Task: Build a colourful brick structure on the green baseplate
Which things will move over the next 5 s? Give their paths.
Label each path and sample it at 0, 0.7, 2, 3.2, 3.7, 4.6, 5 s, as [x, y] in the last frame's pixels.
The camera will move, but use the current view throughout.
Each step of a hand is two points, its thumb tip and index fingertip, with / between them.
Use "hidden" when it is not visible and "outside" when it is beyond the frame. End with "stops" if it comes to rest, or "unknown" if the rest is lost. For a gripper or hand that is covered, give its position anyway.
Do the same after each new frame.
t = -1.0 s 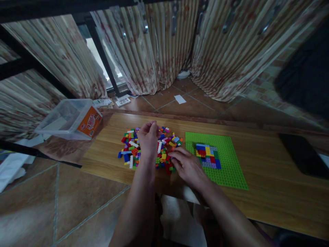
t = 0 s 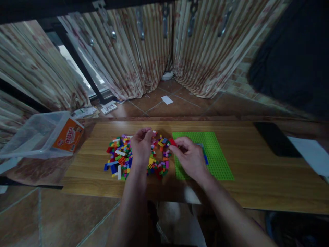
red brick: [173, 143] [204, 142] [198, 150] [198, 147] stops
left hand: [153, 131]/[152, 130] [184, 145]/[186, 144] [185, 147]/[186, 144] [185, 149]/[186, 145] [184, 148]/[185, 143] [163, 141]/[165, 139] [131, 167]/[130, 161]
right hand: [172, 147]/[173, 146] [204, 145]/[203, 147] [198, 144]/[194, 143] [198, 153]/[197, 143] [198, 152]/[198, 144] [192, 143]/[190, 142] [187, 145]/[185, 144]

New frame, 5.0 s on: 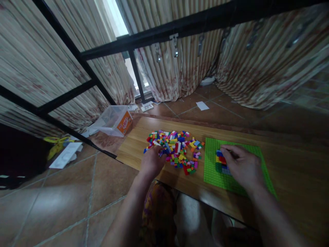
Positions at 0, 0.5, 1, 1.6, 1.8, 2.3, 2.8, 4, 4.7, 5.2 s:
small blue brick: hidden hidden [228, 163] [257, 162] [248, 157] [239, 155] stops
left hand: [165, 155]/[164, 151] [162, 154]/[161, 149] [228, 161]/[226, 163] [223, 156]/[225, 159] [217, 153]/[220, 153] [219, 154]/[222, 154] [219, 155]/[222, 154] [219, 156]/[223, 154] [211, 144]/[215, 143] [177, 140]/[179, 137]
right hand: [223, 150]/[220, 148] [231, 151]/[226, 150] [233, 168]/[226, 159] [257, 165]/[254, 162] [249, 160]/[249, 159] [239, 156]/[240, 158] [248, 153]/[243, 153] [240, 153]/[234, 152] [233, 153]/[228, 152] [206, 155]/[203, 155]

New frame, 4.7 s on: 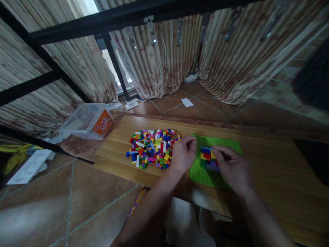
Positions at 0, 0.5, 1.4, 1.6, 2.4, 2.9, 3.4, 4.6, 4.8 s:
long white brick: [164, 146] [164, 146] hidden hidden [199, 149] [229, 153] [225, 152] [225, 155] [226, 155]
left hand: [195, 142]/[199, 141] [161, 140]/[164, 137] [165, 145]/[166, 144] [162, 145]/[165, 144] [200, 146]/[199, 144] [200, 151]/[201, 149] [202, 154]/[202, 151] stops
right hand: [215, 150]/[211, 150] [191, 154]/[188, 154] [191, 154]/[186, 154] [192, 154]/[187, 155] [198, 150]/[194, 154] [231, 154]/[228, 156] [225, 154]/[223, 155] [225, 149]/[220, 150] [224, 150]/[220, 150]

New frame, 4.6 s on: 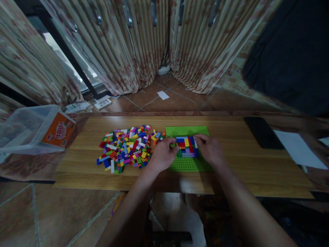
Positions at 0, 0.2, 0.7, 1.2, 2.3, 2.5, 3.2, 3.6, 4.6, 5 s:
left hand: [177, 147]/[178, 143] [177, 148]/[178, 144] [150, 132]/[151, 130] [153, 143]/[155, 142] [193, 144]/[187, 147] [189, 143]/[188, 147] [179, 141]/[181, 143] [179, 142]/[181, 144] [178, 142]/[179, 144] [176, 142]/[179, 144]
right hand: [195, 137]/[192, 138] [195, 138]/[193, 138] [194, 139]/[195, 138] [191, 134]/[190, 136] [190, 149]/[187, 146] [194, 147]/[191, 145] [195, 147]/[192, 145] [195, 146]/[194, 142] [192, 142]/[194, 135] [194, 140]/[195, 135]

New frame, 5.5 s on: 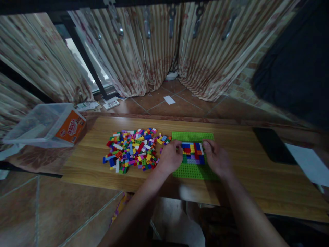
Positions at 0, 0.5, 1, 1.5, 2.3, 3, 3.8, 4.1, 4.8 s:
light blue brick: hidden hidden hidden hidden hidden [171, 140] [195, 154] stops
left hand: [181, 148]/[185, 146] [180, 149]/[185, 145] [180, 148]/[185, 142] [148, 136]/[153, 134] [163, 142]/[167, 141] [171, 139]/[173, 135] [198, 159]/[199, 157] [196, 157]/[197, 151] [195, 159]/[197, 150]

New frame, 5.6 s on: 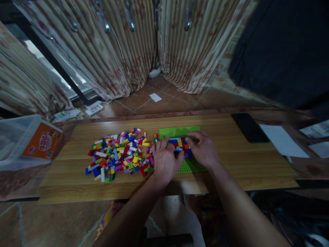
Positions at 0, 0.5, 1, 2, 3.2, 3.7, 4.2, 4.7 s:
left hand: [181, 152]/[175, 151] [180, 151]/[176, 150] [177, 150]/[177, 149] [177, 148]/[176, 150] [144, 138]/[148, 138] [135, 145]/[143, 142] [140, 147]/[149, 141] [146, 143]/[150, 141]
right hand: [188, 138]/[186, 136] [186, 142]/[183, 140] [182, 149]/[179, 148] [184, 145]/[182, 138] [190, 136]/[187, 134] [188, 137]/[186, 136] stops

